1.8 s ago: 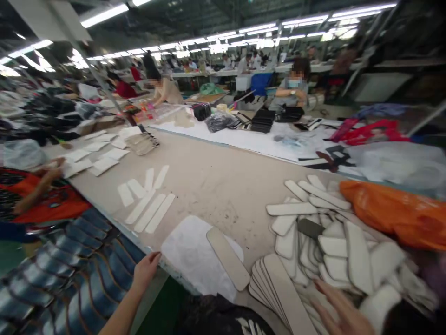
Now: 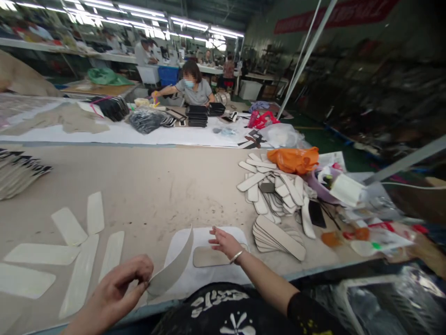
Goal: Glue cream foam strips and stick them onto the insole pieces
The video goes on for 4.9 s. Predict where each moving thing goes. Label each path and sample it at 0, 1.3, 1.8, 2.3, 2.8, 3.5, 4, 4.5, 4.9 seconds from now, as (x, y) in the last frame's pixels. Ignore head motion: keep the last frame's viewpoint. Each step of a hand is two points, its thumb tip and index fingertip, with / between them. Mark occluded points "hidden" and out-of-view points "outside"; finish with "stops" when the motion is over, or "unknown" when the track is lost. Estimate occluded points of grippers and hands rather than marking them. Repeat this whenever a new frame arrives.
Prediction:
cream foam strip: (176, 266) (220, 254) stops
left hand: (147, 281)/(142, 289) (194, 252)/(195, 257) (194, 253)/(196, 255) (195, 255)/(194, 254) (193, 271)/(196, 262) (197, 266)/(203, 263) stops
right hand: (215, 231)/(211, 228) (247, 252)/(248, 250) stops

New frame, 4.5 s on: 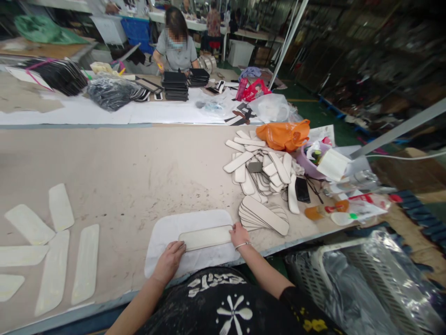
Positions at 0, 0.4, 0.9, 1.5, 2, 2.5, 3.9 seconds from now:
left hand: (181, 252)/(187, 248) (182, 252)/(188, 248) (181, 252)/(187, 248) (182, 252)/(187, 249) (181, 252)/(187, 249) (182, 252)/(187, 248) (190, 257)/(188, 237)
right hand: (232, 231)/(233, 229) (231, 231)/(233, 229) (232, 231)/(234, 228) (232, 232)/(234, 227) (232, 232)/(234, 228) (205, 259)/(203, 239) (211, 257)/(212, 234)

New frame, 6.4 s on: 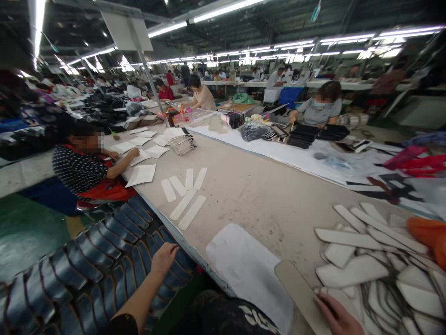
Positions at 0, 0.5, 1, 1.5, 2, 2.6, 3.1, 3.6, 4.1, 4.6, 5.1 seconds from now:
beige dark-edged insole piece: (288, 288) (235, 252) (240, 251) (245, 255) (245, 255) (245, 255) (246, 254) (247, 253) (245, 252) stops
cream foam strip: (192, 212) (192, 212) (193, 210) (227, 243) (240, 253) stops
left hand: (176, 247)/(177, 248) (182, 231)/(181, 234) (185, 226)/(184, 229) (211, 236)/(208, 239) (224, 239)/(218, 243) (221, 242)/(220, 247) (222, 243)/(220, 247) (223, 243)/(220, 246) (223, 242)/(221, 245) (224, 242)/(222, 239) (223, 243)/(221, 242)

